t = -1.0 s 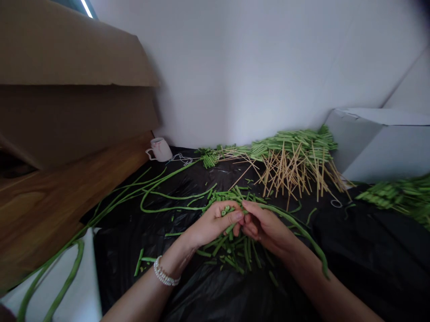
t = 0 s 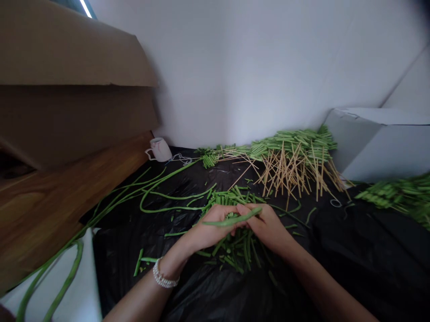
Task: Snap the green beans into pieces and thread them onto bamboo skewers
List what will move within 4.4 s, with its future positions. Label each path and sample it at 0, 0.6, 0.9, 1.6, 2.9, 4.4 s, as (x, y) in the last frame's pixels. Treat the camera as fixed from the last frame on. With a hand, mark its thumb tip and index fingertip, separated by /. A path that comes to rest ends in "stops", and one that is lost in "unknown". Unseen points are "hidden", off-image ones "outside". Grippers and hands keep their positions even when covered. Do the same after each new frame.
long green bean: (242, 217) (271, 202) (244, 186) (251, 208) (264, 205) (255, 203)
handful of green bean pieces: (230, 216) (216, 212) (220, 215) (226, 215) (215, 209) (225, 213)
left hand: (248, 220)/(246, 229) (229, 192)/(231, 205) (239, 205)/(243, 210) (247, 225)/(244, 229) (219, 187)/(217, 197) (245, 220)/(241, 224)
right hand: (238, 208)/(246, 226) (236, 208)/(244, 235) (230, 222)/(246, 254) (234, 209)/(245, 232) (234, 214)/(235, 245) (239, 202)/(249, 226)

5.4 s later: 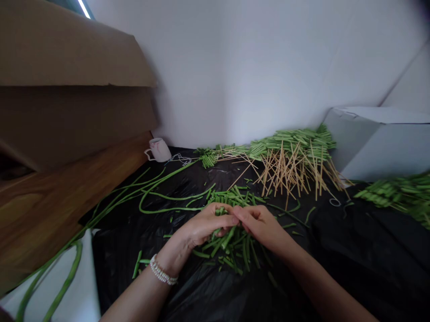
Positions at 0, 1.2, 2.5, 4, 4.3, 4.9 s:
long green bean: (236, 220) (243, 210) hidden hidden hidden hidden
long green bean: (144, 195) (144, 195) (144, 195) (169, 173) (213, 184) (255, 168)
left hand: (243, 220)/(236, 222) (244, 219)/(239, 221) (224, 190)/(225, 193) (172, 177)/(175, 169) (210, 196)/(220, 188) (197, 182)/(194, 168)
right hand: (233, 209)/(249, 232) (241, 201)/(248, 224) (279, 177)/(262, 186) (260, 185)/(251, 190) (241, 203)/(242, 182) (270, 180)/(262, 186)

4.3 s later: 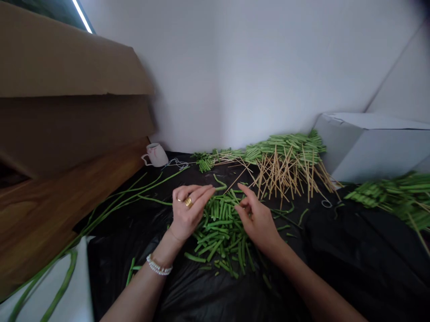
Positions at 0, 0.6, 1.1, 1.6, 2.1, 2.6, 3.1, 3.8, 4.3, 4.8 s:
long green bean: (208, 189) (247, 174) (266, 187) (281, 184) (287, 193) (290, 194) (291, 196) (294, 193) (292, 203) (292, 206)
left hand: (206, 200)/(216, 192) (194, 186)/(190, 173) (209, 195)/(212, 187) (215, 198)/(218, 198) (214, 195)/(220, 202) (225, 207)/(227, 208) (220, 207)/(223, 215) (233, 218)/(230, 222) (226, 208)/(224, 212) (224, 212)/(223, 214)
right hand: (236, 207)/(237, 186) (263, 184)/(256, 190) (277, 179)/(270, 183) (263, 185)/(255, 184) (250, 191)/(247, 199) (250, 190)/(248, 198) (240, 197)/(242, 207) (238, 201)/(242, 213) (240, 200)/(245, 209) (234, 206)/(240, 217)

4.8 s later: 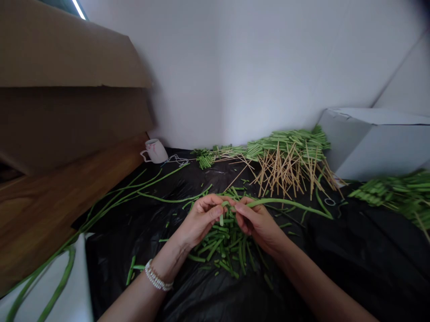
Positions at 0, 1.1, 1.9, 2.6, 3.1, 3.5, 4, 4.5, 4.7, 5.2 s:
long green bean: (299, 206) (299, 199) (296, 203) (295, 200) (293, 195) (293, 215) (289, 262) (290, 267) (288, 272) (288, 281)
left hand: (225, 210)/(224, 212) (223, 196)/(227, 206) (233, 226)/(230, 228) (219, 194)/(219, 209) (236, 220)/(235, 224) (226, 202)/(226, 210) (226, 202)/(223, 207) (223, 198)/(223, 208) (225, 200)/(217, 212) (226, 203)/(225, 217)
right hand: (235, 204)/(241, 216) (237, 202)/(243, 216) (238, 204)/(242, 217) (230, 210)/(238, 218) (239, 200)/(243, 206) (238, 206)/(234, 202) (228, 222)/(221, 208) (228, 223)/(219, 208) (225, 225)/(217, 209) (221, 231)/(212, 215)

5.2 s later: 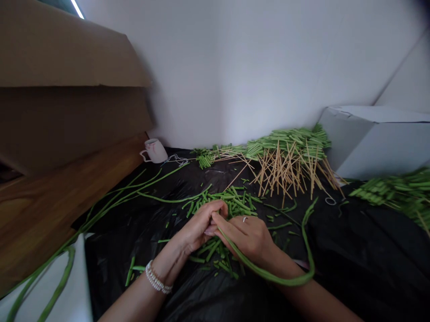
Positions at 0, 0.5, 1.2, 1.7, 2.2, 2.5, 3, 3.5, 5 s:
long green bean: (288, 282) (290, 274) (312, 220) (311, 214) (292, 271) (290, 284) (292, 292) (290, 294) (286, 195)
left hand: (226, 203)/(224, 217) (220, 195)/(222, 213) (235, 216)/(228, 224) (233, 215)/(228, 224) (223, 198)/(220, 211) (222, 196)/(224, 213) (228, 201)/(225, 215) (230, 205)/(225, 220) (227, 209)/(228, 226)
right hand: (220, 231)/(210, 215) (226, 225)/(216, 211) (234, 204)/(237, 214) (239, 201)/(242, 208) (229, 221)/(223, 203) (226, 224)/(220, 204) (228, 226)/(224, 222) (225, 230)/(219, 226) (247, 194)/(247, 197)

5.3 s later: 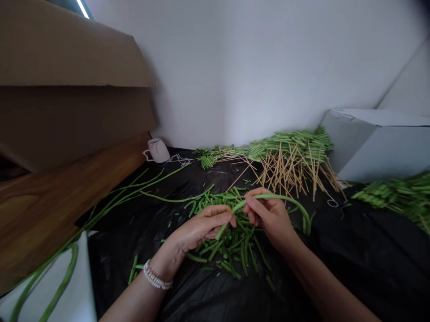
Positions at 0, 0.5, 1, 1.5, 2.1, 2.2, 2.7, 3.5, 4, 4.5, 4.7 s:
long green bean: (288, 199) (281, 235) (274, 272) (274, 280) (285, 224) (285, 217) (278, 193) (275, 255) (274, 266) (273, 272) (274, 270)
left hand: (235, 213)/(234, 226) (230, 202)/(225, 211) (228, 199)/(227, 215) (229, 205)/(229, 220) (223, 195)/(218, 210) (223, 195)/(223, 203) (235, 217)/(231, 232) (233, 203)/(227, 212) (233, 201)/(228, 213) (232, 206)/(230, 218) (232, 203)/(230, 217)
right hand: (246, 197)/(246, 199) (240, 212)/(233, 208) (234, 226)/(226, 213) (233, 233)/(224, 220) (244, 205)/(243, 211) (244, 203)/(245, 214) (250, 197)/(248, 200) (237, 217)/(229, 211) (234, 221)/(226, 204) (232, 227)/(222, 211) (231, 226)/(222, 212)

